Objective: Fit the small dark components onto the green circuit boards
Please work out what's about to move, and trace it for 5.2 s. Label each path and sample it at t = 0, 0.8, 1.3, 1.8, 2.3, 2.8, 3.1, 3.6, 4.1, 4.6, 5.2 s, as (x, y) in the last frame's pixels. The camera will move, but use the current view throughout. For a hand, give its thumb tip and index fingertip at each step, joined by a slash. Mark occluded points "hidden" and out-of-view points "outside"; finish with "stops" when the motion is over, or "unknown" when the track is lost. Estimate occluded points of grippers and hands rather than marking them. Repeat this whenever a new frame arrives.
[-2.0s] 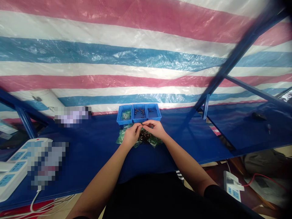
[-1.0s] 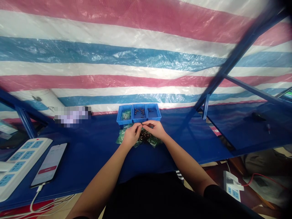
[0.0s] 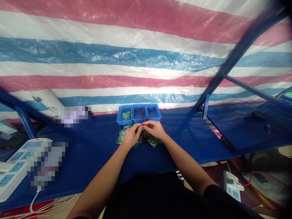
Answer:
small green circuit board: (141, 125) (142, 125) (141, 125) (140, 125) (140, 126) (140, 126) (143, 128) (142, 126) (142, 126) (150, 129) (142, 125)
left hand: (142, 128)/(143, 125) (141, 128)/(144, 125) (140, 128)/(141, 126) (140, 128)/(141, 127) (141, 128)/(141, 127) (141, 128)/(141, 127) (145, 131)/(145, 126) (142, 129)/(143, 126) (142, 128)/(143, 127) (150, 133)/(151, 130) (141, 128)/(142, 126)
right hand: (145, 127)/(142, 124) (144, 125)/(143, 126) (145, 126)/(144, 127) (148, 125)/(148, 126) (154, 128)/(152, 128) (153, 129)/(153, 130) (148, 124)/(147, 124) (144, 126)/(145, 126) (145, 123)/(144, 124) (154, 119)/(152, 116) (145, 126)/(142, 124)

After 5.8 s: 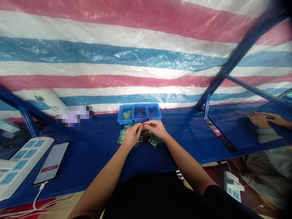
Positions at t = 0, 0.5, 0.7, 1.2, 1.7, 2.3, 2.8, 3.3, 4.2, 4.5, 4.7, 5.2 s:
left hand: (142, 128)/(143, 126) (142, 128)/(142, 125) (141, 127)/(142, 126) (141, 128)/(142, 126) (141, 128)/(142, 128) (141, 127)/(142, 128) (140, 127)/(141, 130) (139, 127)/(140, 131) (141, 128)/(138, 134) (144, 129)/(145, 125) (143, 129)/(145, 125) (142, 128)/(143, 127)
right hand: (145, 126)/(144, 124) (145, 127)/(143, 124) (144, 127)/(143, 124) (144, 128)/(142, 125) (144, 128)/(142, 124) (144, 128)/(142, 124) (145, 132)/(143, 130) (150, 119)/(150, 114) (149, 129)/(147, 129) (147, 127)/(144, 127) (146, 126)/(144, 122) (145, 127)/(143, 126)

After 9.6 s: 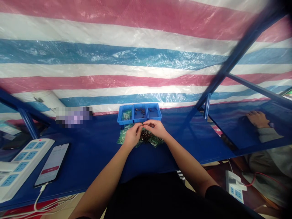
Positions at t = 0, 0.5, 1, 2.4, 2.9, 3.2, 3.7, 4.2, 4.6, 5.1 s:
right hand: (145, 127)/(143, 124) (145, 128)/(143, 125) (145, 126)/(144, 124) (144, 127)/(143, 124) (144, 127)/(143, 125) (144, 127)/(143, 124) (144, 127)/(143, 124) (147, 122)/(148, 112) (152, 125)/(150, 124) (149, 132)/(147, 133)

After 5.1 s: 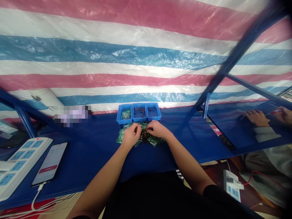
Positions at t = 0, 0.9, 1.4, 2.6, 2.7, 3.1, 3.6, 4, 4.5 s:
small dark component: (147, 129) (144, 123) stops
left hand: (140, 127)/(139, 130) (142, 127)/(142, 126) (142, 127)/(142, 126) (141, 127)/(141, 126) (141, 127)/(141, 124) (141, 127)/(141, 125) (142, 127)/(142, 124) (141, 127)/(141, 125) (141, 127)/(142, 127)
right hand: (148, 131)/(146, 132) (146, 126)/(144, 123) (145, 126)/(143, 124) (144, 128)/(142, 126) (145, 126)/(143, 125) (145, 126)/(143, 124) (145, 126)/(143, 127) (145, 127)/(143, 125) (145, 126)/(142, 123)

